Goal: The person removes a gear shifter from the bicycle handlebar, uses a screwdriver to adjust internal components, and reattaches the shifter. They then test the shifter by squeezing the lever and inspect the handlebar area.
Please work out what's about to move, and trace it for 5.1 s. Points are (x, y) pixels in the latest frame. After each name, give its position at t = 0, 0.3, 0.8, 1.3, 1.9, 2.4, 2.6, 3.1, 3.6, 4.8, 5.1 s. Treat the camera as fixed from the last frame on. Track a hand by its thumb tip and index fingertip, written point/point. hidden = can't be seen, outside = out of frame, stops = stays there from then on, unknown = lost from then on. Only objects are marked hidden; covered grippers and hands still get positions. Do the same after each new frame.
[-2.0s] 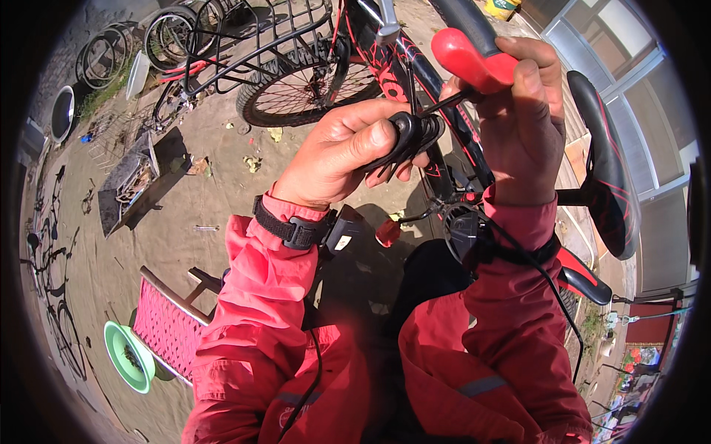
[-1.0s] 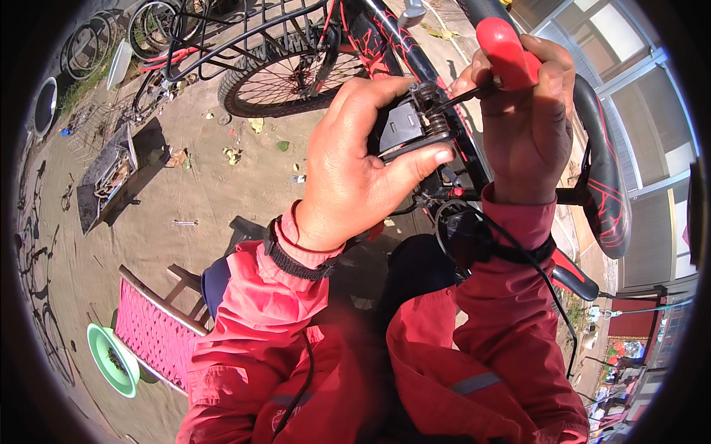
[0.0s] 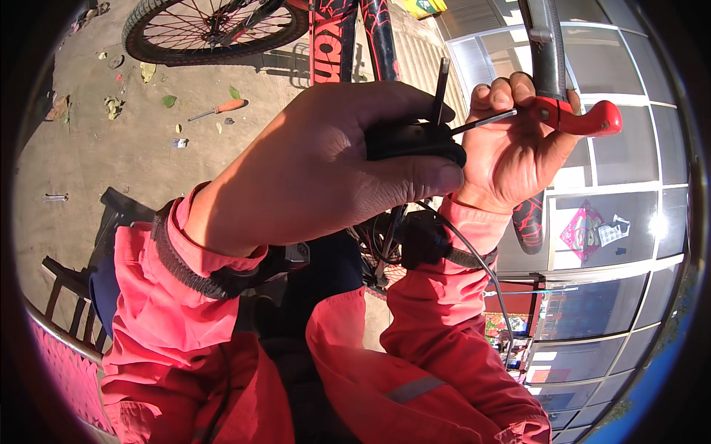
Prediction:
black folding hex key multi-tool: (413, 142) (441, 126) (469, 123) (455, 101) (445, 106) (435, 130) (441, 117) (447, 109) (443, 90) (435, 109) (438, 109)
left hand: (442, 178)/(431, 130) (451, 172)/(450, 114) (467, 149)/(451, 130) (475, 147)/(479, 107) (448, 136)/(468, 87) (441, 168)/(450, 109) (442, 163)/(461, 110) (440, 152)/(471, 109) (441, 137)/(481, 93) (434, 158)/(461, 101) (434, 149)/(468, 99)
right hand: (585, 137)/(570, 88) (592, 138)/(573, 89) (590, 128)/(552, 127) (590, 134)/(567, 95) (587, 133)/(565, 85) (586, 137)/(568, 82) (585, 135)/(561, 75) (580, 134)/(564, 88) (578, 132)/(565, 88) (581, 135)/(556, 97) (582, 134)/(557, 86)

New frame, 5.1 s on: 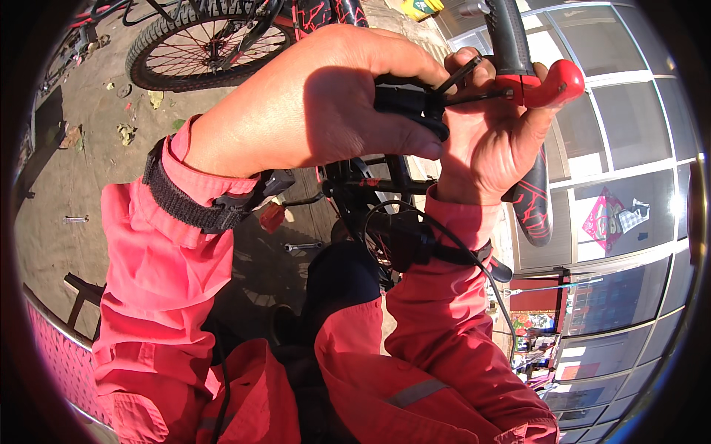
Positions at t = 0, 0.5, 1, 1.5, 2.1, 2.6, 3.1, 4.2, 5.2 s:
black folding hex key multi-tool: (409, 108) (411, 103) (402, 100) (318, 177) (270, 197) (246, 208) (237, 205) (234, 191) (256, 200)
left hand: (410, 147)/(438, 93) (415, 138)/(451, 89) (390, 130)/(412, 76) (339, 206)/(318, 112) (259, 168)/(282, 168) (230, 171)/(273, 172) (217, 165)/(266, 170) (212, 155)/(249, 154) (263, 201)/(256, 153)
right hand: (567, 110)/(532, 63) (565, 109)/(535, 63) (557, 110)/(528, 67) (561, 110)/(544, 67) (561, 106)/(544, 64) stops

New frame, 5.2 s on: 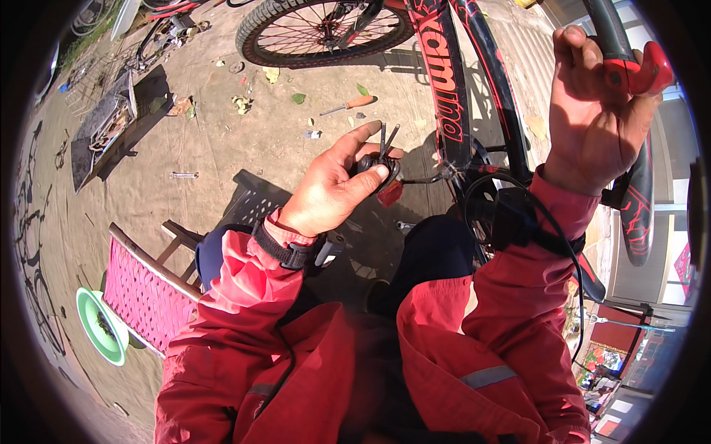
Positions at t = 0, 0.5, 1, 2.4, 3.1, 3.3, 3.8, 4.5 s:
black folding hex key multi-tool: (375, 170) (372, 183) (359, 177) (372, 183) (368, 178) (371, 174) (372, 182) (365, 178)
left hand: (383, 171)/(378, 126) (372, 165)/(378, 143) (343, 138)/(367, 148) (386, 187)/(388, 158) (379, 175)/(380, 157) (379, 170)/(379, 149) (373, 169)/(373, 149) (356, 146)/(367, 150)
right hand: (661, 99)/(642, 52) (657, 96)/(641, 55) (661, 93)/(643, 51) (662, 104)/(651, 63) (653, 124)/(639, 56) (572, 104)/(555, 70) (379, 175)/(376, 157) (367, 190)/(372, 153)

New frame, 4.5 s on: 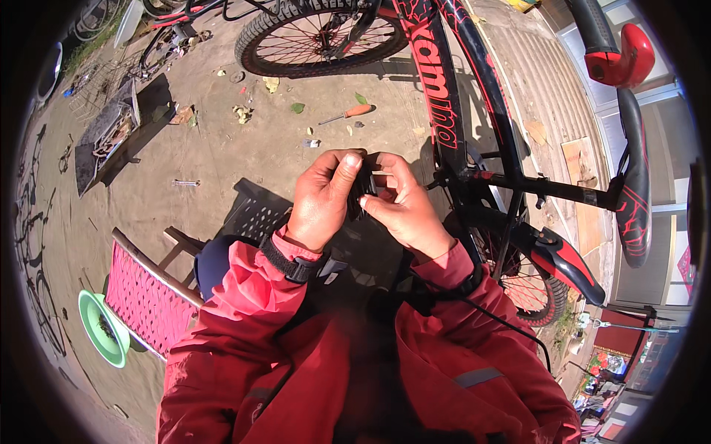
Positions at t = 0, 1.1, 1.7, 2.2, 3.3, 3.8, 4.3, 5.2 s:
black folding hex key multi-tool: (360, 186) (385, 180) (418, 173) (464, 146) (487, 119) (479, 112) (495, 116) (480, 106)
left hand: (350, 156)/(361, 159) (347, 154)/(379, 163) (383, 167)/(428, 174) (428, 109)/(495, 131) (458, 65)/(524, 106) (462, 49)/(515, 114) (499, 111)/(526, 85) (480, 40)/(520, 100)
right hand: (361, 198)/(366, 162) (383, 178)/(380, 162) (500, 145)/(496, 119) (607, 89)/(609, 33) (660, 115)/(593, 37) (664, 118)/(591, 37) stops

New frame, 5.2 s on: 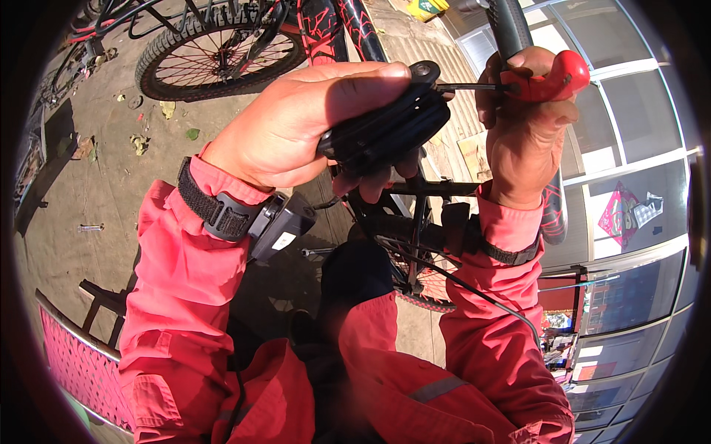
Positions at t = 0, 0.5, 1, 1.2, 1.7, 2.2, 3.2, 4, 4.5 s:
black folding hex key multi-tool: (387, 124) (399, 133) (405, 137) (413, 126) (419, 96) (404, 90) (407, 85) (407, 142) (404, 132)
left hand: (393, 57)/(428, 113) (403, 80)/(431, 129) (427, 106)/(438, 135) (436, 149)/(444, 102) (418, 122)/(436, 55) (397, 121)/(402, 63) (419, 86)/(400, 55) (422, 74)/(447, 91) (419, 63)/(444, 79)
right hand: (588, 121)/(510, 50) (588, 122)/(509, 52) (578, 118)/(509, 50) (572, 116)/(511, 53) (570, 110)/(513, 50) (577, 113)/(511, 51) (567, 112)/(513, 50) (570, 111)/(510, 52) (565, 107)/(510, 49)

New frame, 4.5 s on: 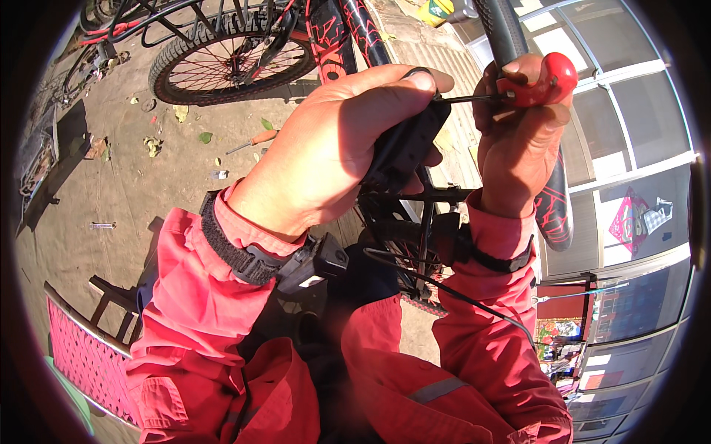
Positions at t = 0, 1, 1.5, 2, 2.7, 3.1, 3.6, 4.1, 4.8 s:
black folding hex key multi-tool: (405, 139) (408, 135) (415, 139) (430, 146) (435, 130) (434, 120) (430, 116) (428, 119) (402, 123)
left hand: (417, 72)/(445, 86) (409, 83)/(446, 90) (422, 92)/(448, 88) (446, 132)/(448, 91) (455, 154)/(445, 94) (446, 156)/(437, 81) (438, 158)/(441, 88) (436, 159)/(437, 84) (418, 164)/(413, 95)
right hand: (562, 111)/(509, 54) (569, 112)/(508, 60) (570, 116)/(508, 66) (569, 116)/(509, 68) (568, 111)/(512, 72) (567, 110)/(510, 73) (567, 127)/(504, 73) (561, 128)/(499, 78) (484, 151)/(481, 99)

